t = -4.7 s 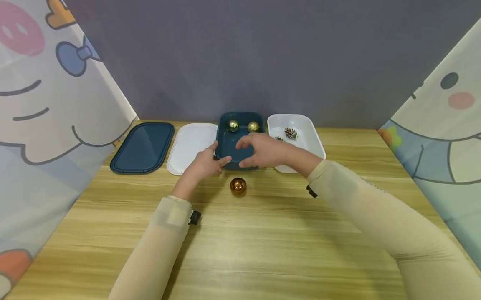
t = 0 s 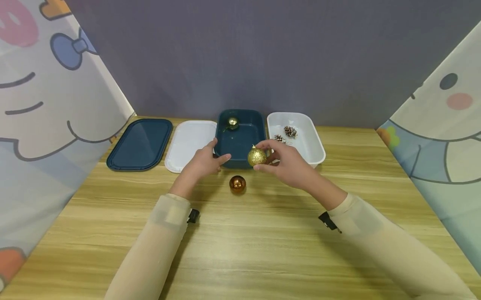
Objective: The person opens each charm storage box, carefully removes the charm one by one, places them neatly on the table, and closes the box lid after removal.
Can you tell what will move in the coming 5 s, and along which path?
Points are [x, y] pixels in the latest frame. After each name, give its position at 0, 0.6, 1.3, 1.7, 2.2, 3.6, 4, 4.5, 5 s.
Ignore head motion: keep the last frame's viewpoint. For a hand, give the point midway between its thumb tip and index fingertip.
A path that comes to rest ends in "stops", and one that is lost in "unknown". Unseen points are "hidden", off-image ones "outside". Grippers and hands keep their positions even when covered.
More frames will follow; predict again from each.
glittery gold ball ornament: [257, 157] [265, 180] [269, 184] stops
right hand: [255, 159] [264, 184] [267, 190] [268, 189] [267, 189] [277, 191] [277, 192] [268, 136] [235, 106]

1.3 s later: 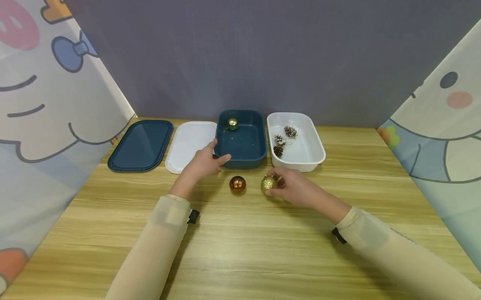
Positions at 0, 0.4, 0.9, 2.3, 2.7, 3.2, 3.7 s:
right hand: [267, 190] [267, 189] [267, 189] [276, 192] [277, 192] [268, 137] [235, 106]

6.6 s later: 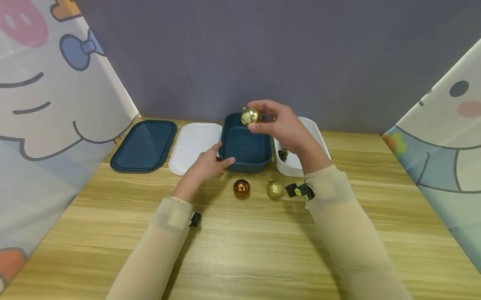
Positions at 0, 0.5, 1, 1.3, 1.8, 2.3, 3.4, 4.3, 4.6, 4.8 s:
shiny gold ball ornament: [251, 117] [270, 136] [300, 161] [313, 173] [319, 190] [313, 190] [311, 188] [311, 191] [314, 192] [316, 192]
right hand: [247, 115] [265, 137] [298, 162] [312, 177] [317, 193] [311, 194] [313, 191] [307, 192] [309, 192] [316, 189]

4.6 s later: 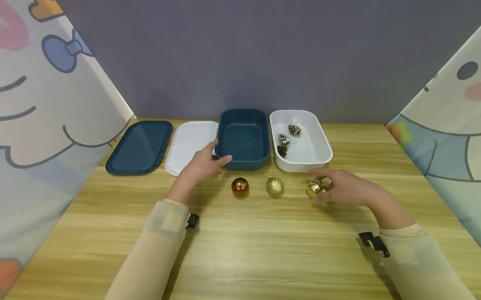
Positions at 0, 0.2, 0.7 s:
right hand: [310, 189] [317, 185] [324, 153]

